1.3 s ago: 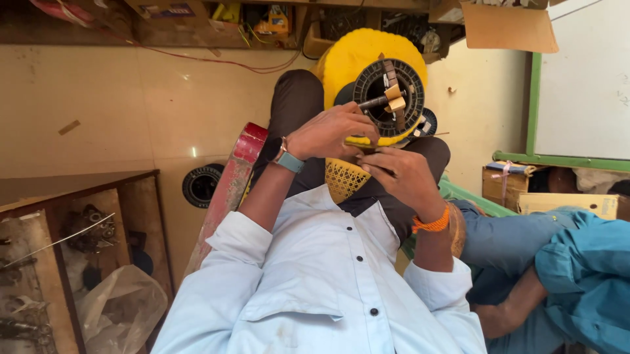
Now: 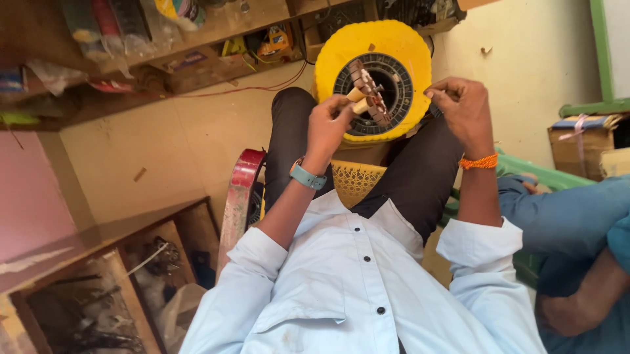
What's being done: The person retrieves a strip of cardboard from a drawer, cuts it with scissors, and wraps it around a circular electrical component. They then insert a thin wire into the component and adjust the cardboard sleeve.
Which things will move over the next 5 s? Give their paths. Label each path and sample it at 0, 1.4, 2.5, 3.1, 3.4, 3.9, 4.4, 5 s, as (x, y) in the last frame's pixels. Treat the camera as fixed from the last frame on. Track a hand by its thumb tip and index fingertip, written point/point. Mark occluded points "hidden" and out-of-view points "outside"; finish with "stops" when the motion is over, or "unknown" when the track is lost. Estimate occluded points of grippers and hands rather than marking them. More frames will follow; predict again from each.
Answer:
thin copper wire: (423, 94) hidden hidden hidden hidden (389, 109) (368, 109) (370, 108)
left hand: (353, 106)/(354, 102) (356, 115)/(350, 85) (354, 119)/(347, 67) (357, 121)/(350, 85) (358, 115)/(353, 89) (356, 128)/(342, 83) (355, 122)/(349, 81) (362, 117)/(353, 82)
right hand: (430, 91)/(430, 92) (380, 80)/(368, 72) (392, 100)/(392, 82) (373, 105)/(374, 83) (383, 99)/(384, 84) (391, 113)/(390, 107) (367, 117)/(373, 105) (373, 108)/(374, 104)

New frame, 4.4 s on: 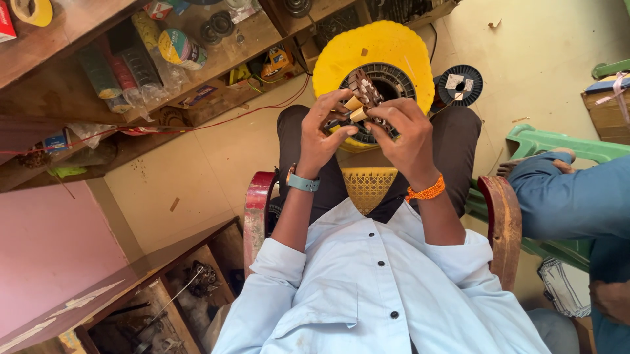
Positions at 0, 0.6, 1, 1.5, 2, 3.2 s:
left hand: (358, 130)/(346, 92) (364, 125)/(349, 93) (357, 116)/(352, 93) (354, 115)/(351, 95) (358, 115)/(343, 101) (358, 116)/(356, 109)
right hand: (369, 124)/(372, 112) (374, 113)/(374, 110) (378, 114)/(375, 112) (363, 120)/(370, 102) (366, 113)/(369, 101) (364, 114)/(367, 107)

